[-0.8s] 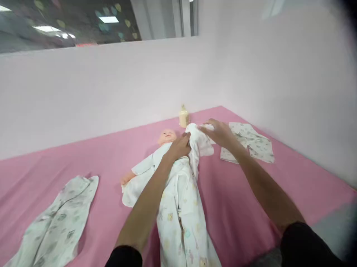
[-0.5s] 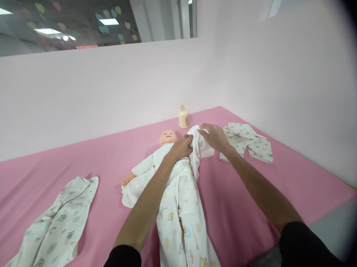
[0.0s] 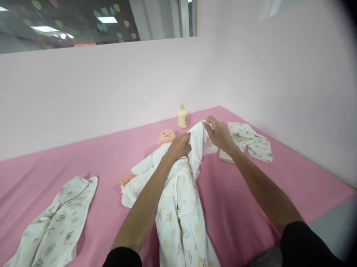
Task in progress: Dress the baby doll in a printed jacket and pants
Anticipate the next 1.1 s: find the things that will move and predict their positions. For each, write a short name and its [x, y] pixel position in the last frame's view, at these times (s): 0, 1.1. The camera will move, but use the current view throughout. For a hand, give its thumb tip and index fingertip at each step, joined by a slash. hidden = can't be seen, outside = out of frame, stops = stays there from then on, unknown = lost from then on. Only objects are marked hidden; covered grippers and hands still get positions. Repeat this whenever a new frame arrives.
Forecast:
left hand: [188, 144]/[192, 141] [195, 142]/[193, 136]
right hand: [204, 122]/[204, 125] [212, 123]/[215, 126]

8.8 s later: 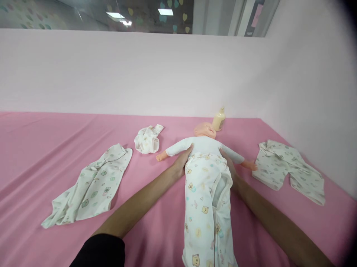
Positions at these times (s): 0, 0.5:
right hand: [222, 150]/[209, 152] [214, 151]/[204, 155]

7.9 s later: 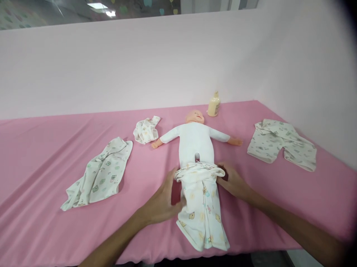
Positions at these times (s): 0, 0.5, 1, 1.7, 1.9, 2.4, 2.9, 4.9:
baby pants with yellow bear print: [201, 205] [204, 205] [204, 206] [203, 210] [204, 213] [203, 216] [207, 230] [187, 193]
left hand: [185, 201]/[179, 169] [203, 234]/[182, 173] [197, 224]/[178, 174] [191, 217]/[185, 194] [191, 218]/[188, 201] [194, 221]/[187, 208] [192, 238]/[190, 211] [217, 106]/[218, 91]
right hand: [214, 176]/[214, 170] [216, 179]/[214, 170] [215, 179]/[214, 172] [219, 186]/[220, 190] [220, 201]/[219, 196] [212, 225]/[213, 197] [213, 233]/[218, 224] [191, 172]/[186, 141]

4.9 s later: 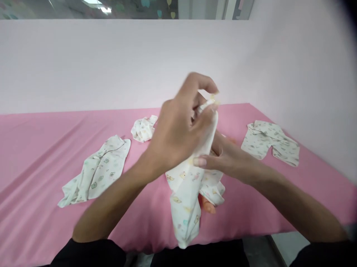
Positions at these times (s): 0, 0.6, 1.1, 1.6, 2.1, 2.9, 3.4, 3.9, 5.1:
baby pants with yellow bear print: [192, 174] [207, 143] [195, 149] [178, 128] [141, 129] stops
baby jacket with green print: [99, 172] [99, 172] [99, 172] [99, 172] [99, 172] [93, 175] [100, 175] [193, 160] [229, 128]
left hand: [217, 104]/[218, 92] [205, 152]/[201, 144] [189, 134]/[178, 122] [162, 143]/[161, 134] [158, 157]/[156, 151] [125, 159]/[125, 149] [103, 156]/[95, 156] [190, 147]/[183, 126] [182, 125]/[187, 114]
right hand: [194, 160]/[188, 135] [217, 115]/[217, 108] [200, 149]/[190, 147] [180, 123]/[182, 122] [146, 121]/[152, 115] [149, 144]/[147, 133] [182, 176]/[170, 167] [197, 144]/[191, 138] [274, 87]/[272, 114]

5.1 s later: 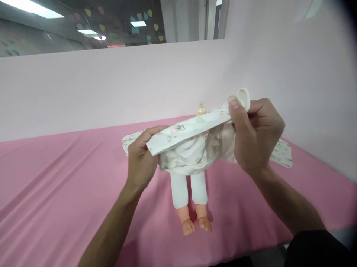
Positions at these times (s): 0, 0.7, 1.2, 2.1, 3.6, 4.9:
white baby jacket with pastel print: [131, 142] [131, 142] [131, 142] [131, 142] [137, 142] [101, 155]
baby pants with yellow bear print: [129, 146] [129, 146] [129, 146] [129, 146] [137, 148] [99, 159]
baby jacket with green print: [195, 145] [210, 175] hidden hidden [190, 159] [179, 141]
left hand: [164, 140]/[168, 129] [179, 146]/[177, 144] [170, 145]/[173, 134] [173, 140]/[176, 150] [140, 141]/[136, 139] [142, 144]/[135, 135]
right hand: [237, 101]/[241, 125] [262, 56]/[272, 91] outside/[299, 42] [149, 91]/[163, 119] [206, 125]/[199, 124] [196, 121]/[188, 122]

